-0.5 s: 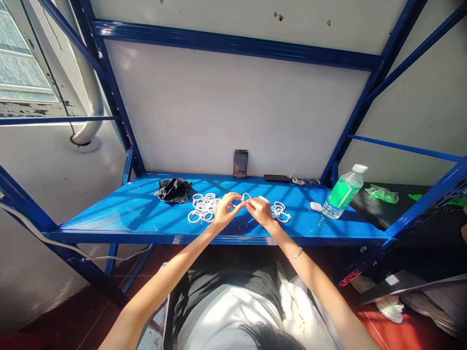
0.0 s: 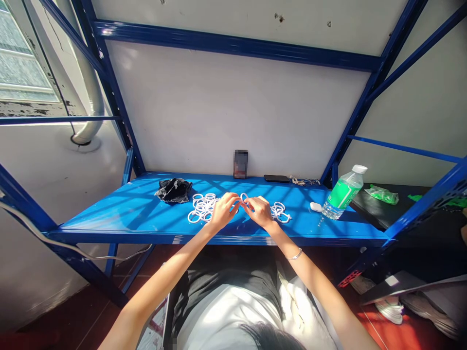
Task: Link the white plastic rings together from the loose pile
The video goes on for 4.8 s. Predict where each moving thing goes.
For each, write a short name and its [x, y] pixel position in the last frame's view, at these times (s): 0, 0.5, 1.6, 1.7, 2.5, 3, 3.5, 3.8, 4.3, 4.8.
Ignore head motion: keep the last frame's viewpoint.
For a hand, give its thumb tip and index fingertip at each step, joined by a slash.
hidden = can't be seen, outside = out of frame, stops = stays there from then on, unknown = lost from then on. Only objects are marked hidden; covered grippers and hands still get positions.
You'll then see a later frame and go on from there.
white plastic ring: [244, 198] [244, 199] [249, 204] [249, 205] [251, 207] [250, 206] [248, 205] [247, 205] [244, 205] [243, 207]
left hand: [241, 202]/[241, 201] [237, 202]/[240, 200] [238, 204]/[241, 206] [239, 205]/[242, 208] [241, 207]/[243, 210] [240, 207]/[242, 210] [242, 205]/[242, 203] [245, 203]/[245, 207] [241, 201]/[239, 209] [243, 205]/[242, 211]
right hand: [242, 204]/[243, 204] [241, 205]/[241, 191] [240, 209]/[242, 199] [241, 209]/[244, 201] [241, 209]/[245, 205] [243, 209]/[243, 202] [248, 201]/[243, 201] [249, 201]/[245, 201] [246, 201]/[245, 205] [246, 205]/[247, 212]

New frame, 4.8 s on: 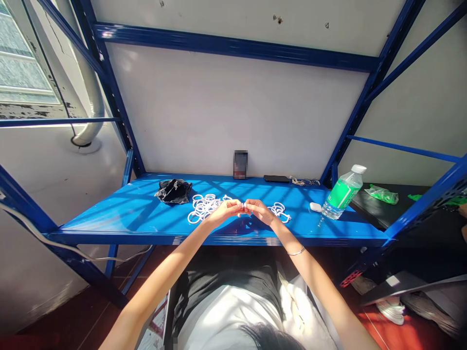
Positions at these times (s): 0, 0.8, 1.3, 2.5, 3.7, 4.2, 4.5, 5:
left hand: [242, 205]/[242, 212] [244, 210]/[243, 214] [244, 210]/[242, 216] [244, 210]/[243, 216] [243, 207]/[246, 213] [243, 203]/[239, 206] [247, 206]/[242, 204] [248, 211]/[246, 201]
right hand: [245, 205]/[246, 212] [246, 210]/[249, 215] [246, 210]/[249, 215] [245, 210]/[249, 215] [244, 208]/[241, 206] [243, 205]/[242, 204] [244, 204]/[244, 203] [246, 202]/[246, 201]

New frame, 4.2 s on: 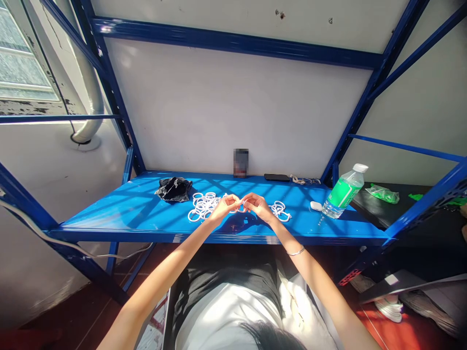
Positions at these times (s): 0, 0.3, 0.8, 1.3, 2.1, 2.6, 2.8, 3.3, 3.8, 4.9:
left hand: [243, 201]/[239, 205] [248, 205]/[242, 203] [249, 210]/[246, 199] [247, 207]/[246, 198] [245, 207]/[246, 196] stops
right hand: [244, 203]/[242, 202] [244, 203]/[244, 202] [246, 200]/[246, 200] [247, 199]/[245, 197] [249, 198]/[249, 197] stops

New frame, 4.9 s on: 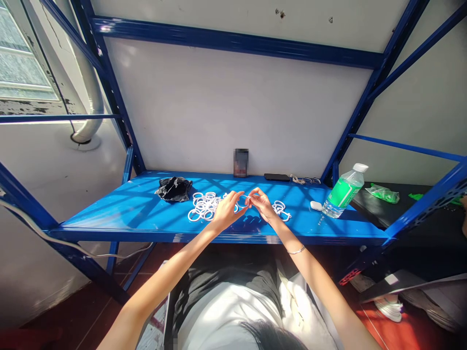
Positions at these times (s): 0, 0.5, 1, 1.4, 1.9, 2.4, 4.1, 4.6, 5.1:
white plastic ring: [243, 200] [244, 201] [244, 202] [244, 203] [243, 201] [242, 195] [268, 215] [265, 217] [249, 202]
left hand: [246, 205]/[245, 193] [248, 206]/[246, 196] [248, 207]/[246, 197] [249, 207]/[246, 199] [248, 207]/[246, 197] [243, 201]/[243, 188] [229, 199]/[231, 196] [263, 221]/[264, 219] [248, 204]/[248, 206]
right hand: [250, 197]/[250, 197] [250, 198]/[251, 198] [250, 197]/[252, 198] [250, 198]/[251, 199] [250, 197]/[249, 197] [250, 196]/[250, 196] outside outside [197, 348]/outside

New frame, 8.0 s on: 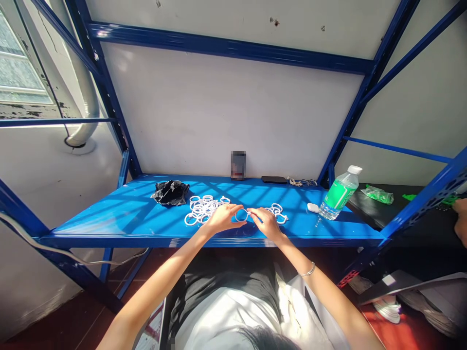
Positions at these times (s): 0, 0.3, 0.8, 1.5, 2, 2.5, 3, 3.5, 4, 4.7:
left hand: [246, 221]/[244, 210] [246, 221]/[244, 212] [246, 221]/[247, 212] [246, 223]/[247, 212] [247, 223]/[247, 213] [247, 222]/[246, 211] [248, 214]/[245, 228] [246, 208]/[246, 222] [251, 223]/[249, 213] [251, 224]/[249, 215]

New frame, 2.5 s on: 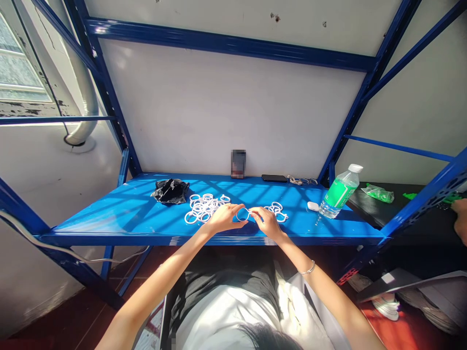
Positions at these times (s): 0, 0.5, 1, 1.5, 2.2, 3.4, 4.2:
left hand: [247, 221]/[246, 210] [248, 213]/[245, 227] [246, 206]/[246, 221] [251, 221]/[249, 211] [251, 222]/[249, 213] [247, 219]/[247, 209] [246, 216]/[244, 203]

